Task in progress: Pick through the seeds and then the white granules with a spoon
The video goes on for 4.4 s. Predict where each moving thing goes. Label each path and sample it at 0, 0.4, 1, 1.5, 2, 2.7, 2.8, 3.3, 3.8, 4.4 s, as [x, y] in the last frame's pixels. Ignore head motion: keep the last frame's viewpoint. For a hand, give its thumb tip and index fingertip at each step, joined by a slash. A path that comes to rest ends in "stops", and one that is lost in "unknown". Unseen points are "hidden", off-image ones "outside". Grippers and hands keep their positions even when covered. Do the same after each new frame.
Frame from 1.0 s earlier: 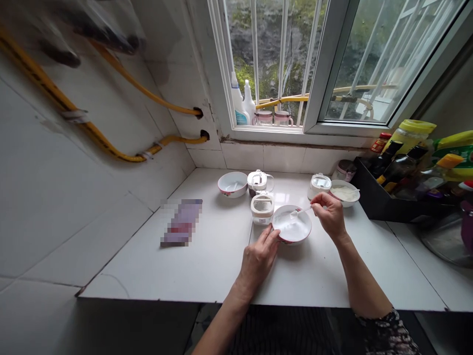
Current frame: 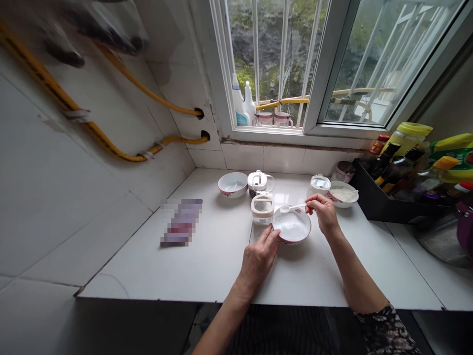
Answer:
small white plastic spoon: [294, 207] [274, 208] [300, 217] [298, 216] [298, 215] [279, 202] [277, 205] [307, 209] [303, 214] [299, 209]
right hand: [308, 202]/[307, 204] [285, 207]/[279, 210] [310, 209]/[309, 214] [309, 209]/[307, 212] [309, 208]/[307, 210] [291, 202]/[290, 203] [287, 205]/[284, 207] [317, 205]/[314, 208] [313, 207]/[311, 210] [312, 203]/[311, 204]

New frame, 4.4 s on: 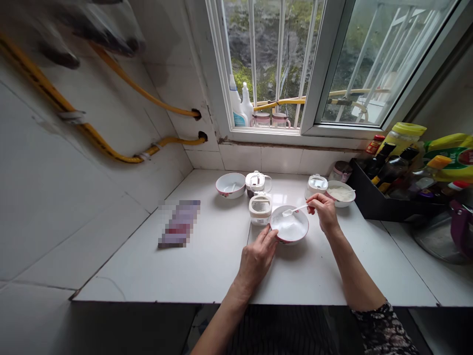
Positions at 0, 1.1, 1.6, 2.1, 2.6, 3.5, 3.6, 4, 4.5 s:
small white plastic spoon: [297, 209] [293, 216] [294, 213] [290, 207] [277, 205] [293, 213] [293, 213] [290, 208] [272, 206]
right hand: [310, 203]/[308, 204] [300, 212]/[298, 215] [303, 209]/[300, 212] [303, 203]/[302, 203] [290, 206]/[285, 207] [304, 208]/[301, 210] [305, 208]/[301, 209] [302, 204]/[301, 205] [283, 206]/[278, 209]

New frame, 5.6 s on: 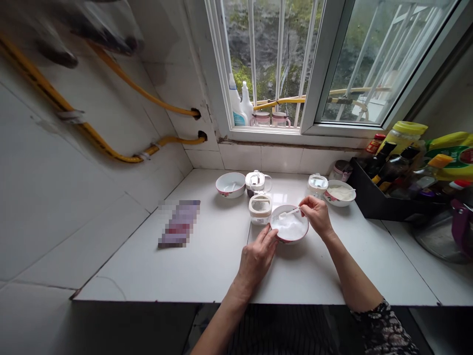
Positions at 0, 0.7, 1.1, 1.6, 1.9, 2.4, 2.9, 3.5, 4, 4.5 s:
small white plastic spoon: [293, 212] [277, 204] [295, 208] [292, 212] [291, 213] [291, 213] [285, 198] [296, 210] [291, 211] [289, 216]
right hand: [303, 208]/[300, 210] [286, 203]/[283, 204] [303, 205]/[300, 207] [301, 209]/[298, 211] [302, 208]/[299, 210] [301, 209]/[299, 211] [296, 198]/[295, 199] [305, 206]/[302, 210] [301, 209]/[298, 211] [298, 212]/[295, 214]

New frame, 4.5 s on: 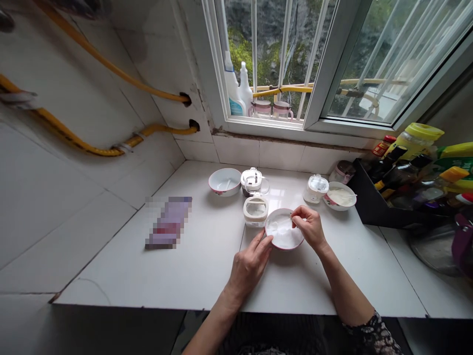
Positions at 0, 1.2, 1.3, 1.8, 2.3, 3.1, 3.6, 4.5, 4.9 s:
small white plastic spoon: [286, 222] [290, 214] [291, 217] [289, 219] [287, 216] [291, 216] [288, 218] [268, 211] [291, 216]
right hand: [296, 219]/[292, 221] [301, 210]/[297, 212] [302, 214]/[299, 217] [298, 215]/[296, 219] [301, 211]/[299, 213] [301, 212]/[297, 215] [298, 215]/[296, 218] [280, 212]/[275, 213] [300, 215]/[297, 219]

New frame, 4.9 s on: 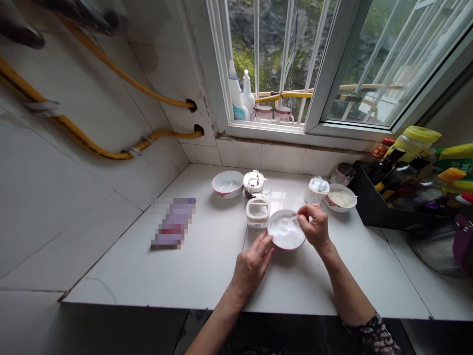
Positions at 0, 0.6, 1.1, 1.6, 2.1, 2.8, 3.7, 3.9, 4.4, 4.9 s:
small white plastic spoon: [292, 217] [290, 219] [290, 220] [274, 209] [291, 220] [290, 221] [273, 211] [294, 216] [289, 227] [293, 220]
right hand: [301, 216]/[299, 220] [300, 216]/[297, 219] [301, 215]/[299, 218] [287, 209]/[283, 210] [301, 217]/[298, 220] [302, 217]/[299, 219] [285, 214]/[279, 216] [305, 214]/[301, 217] [299, 221]/[297, 225] [307, 214]/[304, 216]

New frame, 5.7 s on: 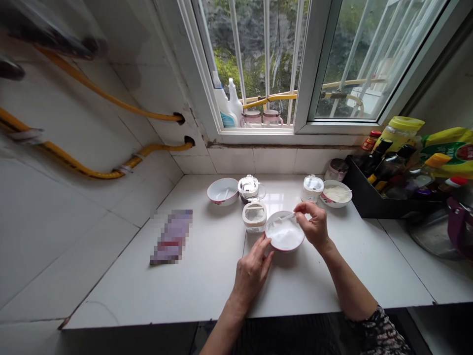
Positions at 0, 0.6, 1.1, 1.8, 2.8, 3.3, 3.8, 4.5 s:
small white plastic spoon: [288, 217] [288, 224] [284, 227] [286, 218] [291, 221] [288, 221] [286, 217] [265, 212]
right hand: [298, 212]/[294, 215] [296, 218]/[293, 221] [293, 220]/[290, 223] [299, 211]/[297, 212] [297, 216]/[296, 220] [299, 215]/[297, 218] [301, 210]/[298, 212] [278, 213]/[272, 216]

